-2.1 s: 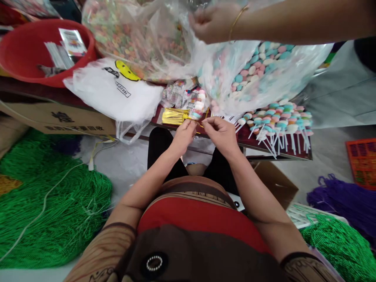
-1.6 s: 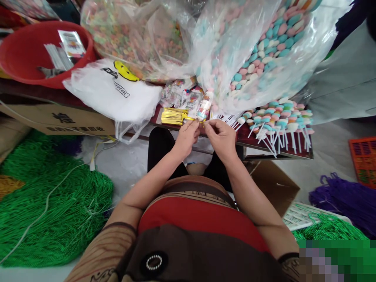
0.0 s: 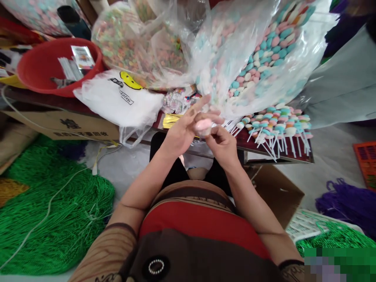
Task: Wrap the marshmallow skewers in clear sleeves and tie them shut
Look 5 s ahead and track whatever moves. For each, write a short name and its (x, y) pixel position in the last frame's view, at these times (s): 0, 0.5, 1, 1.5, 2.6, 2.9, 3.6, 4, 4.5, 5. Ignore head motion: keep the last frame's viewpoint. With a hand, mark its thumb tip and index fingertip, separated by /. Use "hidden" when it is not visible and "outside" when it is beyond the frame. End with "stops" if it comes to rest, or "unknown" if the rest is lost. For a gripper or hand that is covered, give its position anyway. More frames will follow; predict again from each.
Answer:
marshmallow skewer in clear sleeve: (203, 126) (197, 127) (226, 168) (276, 196) hidden hidden hidden hidden hidden hidden
gold twist tie: (208, 135) (212, 144) (217, 153) (271, 184) hidden hidden hidden hidden hidden hidden
pastel marshmallow skewer: hidden hidden hidden (248, 122) (250, 121) (254, 125) (257, 120) (246, 106) (241, 108) (241, 111)
clear printed sleeve: hidden hidden hidden hidden hidden hidden (202, 109) (219, 125) (217, 127) (217, 130)
left hand: (201, 111)/(210, 113) (185, 104)/(201, 137) (222, 161)/(233, 157) (201, 135)/(208, 134) (196, 102)/(193, 102) (193, 100)/(191, 101) (197, 104)/(200, 106) (207, 125)/(210, 128) (206, 127)/(210, 125) (212, 125)/(197, 137)
right hand: (205, 132)/(209, 137) (204, 136)/(208, 140) (221, 148)/(224, 152) (275, 178)/(281, 181) (244, 126)/(245, 122) (251, 133)/(258, 127) (238, 139)/(238, 134) (227, 124)/(231, 130) (225, 127)/(229, 133) (228, 127)/(230, 137)

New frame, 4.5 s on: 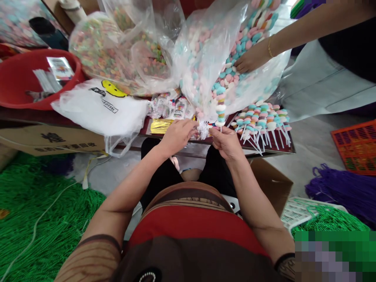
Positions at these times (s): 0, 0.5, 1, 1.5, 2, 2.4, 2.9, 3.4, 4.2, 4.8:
pastel marshmallow skewer: (221, 110) (221, 112) (224, 114) (215, 113) (218, 138) (218, 141) (210, 144) (213, 135) (191, 125) (189, 128)
clear printed sleeve: (203, 128) (202, 131) (202, 136) (196, 130) (187, 129) (194, 136) (198, 141) (205, 131) (189, 123) (188, 126)
left hand: (193, 130)/(197, 127) (196, 128)/(184, 140) (196, 126)/(187, 138) (185, 122)/(181, 130) (175, 119)/(175, 127) (182, 126)/(181, 132) (190, 130)/(190, 135) (187, 138)/(203, 137) (212, 138)/(210, 143) (208, 147)/(195, 157)
right hand: (209, 128)/(215, 133) (212, 128)/(216, 137) (212, 128)/(219, 141) (210, 129)/(213, 141) (233, 154)/(225, 156) (237, 154)/(232, 149) (234, 151)/(231, 149) (229, 150)/(226, 150) (212, 152)/(204, 149) (207, 151)/(201, 155)

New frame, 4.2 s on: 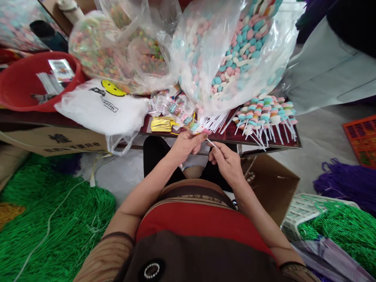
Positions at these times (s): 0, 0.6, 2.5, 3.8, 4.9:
pastel marshmallow skewer: (189, 121) (188, 124) (229, 135) (159, 108) (190, 110)
clear printed sleeve: (187, 120) (186, 122) (229, 135) (158, 106) (191, 108)
gold twist tie: hidden hidden hidden (193, 117) (187, 125)
left hand: (211, 134)/(209, 139) (208, 143)/(195, 154) (220, 148)/(217, 156) (161, 116)/(164, 126) (185, 126)/(185, 134)
right hand: (212, 148)/(204, 146) (207, 147)/(201, 152) (218, 132)/(225, 132) (189, 126)/(189, 127) (187, 128)/(187, 125)

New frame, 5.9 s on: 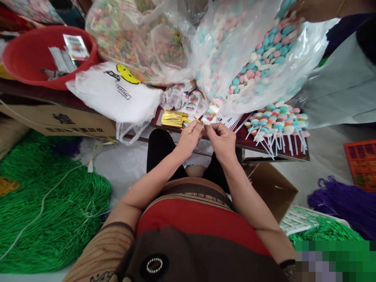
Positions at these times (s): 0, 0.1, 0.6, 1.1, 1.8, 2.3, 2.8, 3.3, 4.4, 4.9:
pastel marshmallow skewer: (212, 111) (213, 111) (218, 117) (210, 112) (204, 146) (222, 168) (277, 195) hidden hidden hidden
clear printed sleeve: (213, 110) (214, 110) (218, 115) (211, 110) (203, 147) (222, 169) (278, 197) hidden hidden hidden
gold twist tie: (203, 124) (204, 125) (210, 131) (208, 125) (209, 125) (222, 146) (268, 182) hidden hidden hidden
pastel marshmallow skewer: hidden hidden hidden hidden hidden hidden (258, 121) (258, 121) (256, 114) (236, 112)
left hand: (204, 119)/(198, 131) (206, 120)/(201, 132) (208, 126)/(208, 138) (206, 115)/(212, 115) (192, 111)/(202, 143) (218, 158)/(230, 163) (194, 129)/(201, 129) (196, 127)/(200, 127) (185, 100)/(188, 100) (189, 100)/(190, 99)
right hand: (206, 126)/(205, 130) (207, 125)/(207, 131) (208, 129)/(212, 136) (207, 125)/(208, 131) (208, 124)/(210, 129) (224, 145)/(226, 148) (268, 176)/(275, 178) (251, 128)/(258, 134) (243, 134)/(242, 136) (228, 137)/(230, 138)

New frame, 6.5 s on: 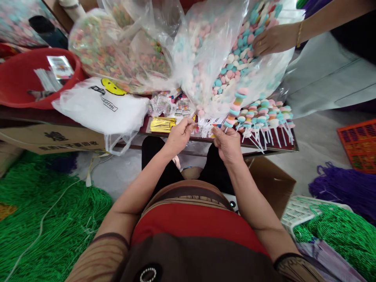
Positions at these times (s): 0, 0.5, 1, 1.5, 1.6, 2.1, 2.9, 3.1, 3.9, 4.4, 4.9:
pastel marshmallow skewer: (236, 107) (220, 109) (242, 118) (232, 110) (228, 110) (233, 128) (237, 115) (240, 112) (233, 129) (229, 139) (228, 143)
clear printed sleeve: (204, 128) (198, 126) (197, 132) (207, 136) (207, 137) (189, 127) (209, 133) (210, 131) (198, 132) (201, 132) (202, 137)
left hand: (196, 124)/(194, 128) (184, 117)/(183, 130) (185, 121)/(184, 132) (203, 136)/(200, 133) (201, 132)/(198, 136) (180, 120)/(178, 130) (198, 127)/(196, 135) (202, 131)/(200, 129) (189, 125)/(190, 132) (188, 125)/(191, 131) (193, 128)/(194, 135)
right hand: (213, 125)/(219, 133) (214, 130)/(213, 135) (237, 138)/(231, 137) (216, 130)/(216, 135) (215, 128)/(215, 135) (238, 149)/(229, 149) (225, 136)/(222, 135) (217, 131)/(218, 136) unknown

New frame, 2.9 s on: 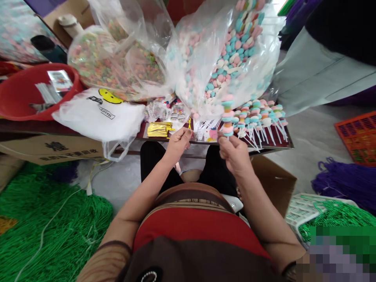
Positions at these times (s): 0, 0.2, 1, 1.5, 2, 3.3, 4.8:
pastel marshmallow skewer: (228, 117) (231, 114) (226, 131) (223, 140) (223, 144) (224, 142) (212, 139)
clear printed sleeve: (203, 136) (205, 133) (193, 135) (196, 135) (197, 139) (200, 139) (199, 131)
left hand: (192, 130)/(191, 138) (196, 134)/(195, 132) (184, 129)/(186, 135) (183, 129)/(186, 134) (188, 131)/(189, 138) (190, 132)/(191, 138) (205, 126)/(199, 133)
right hand: (218, 137)/(216, 137) (211, 133)/(213, 137) unknown

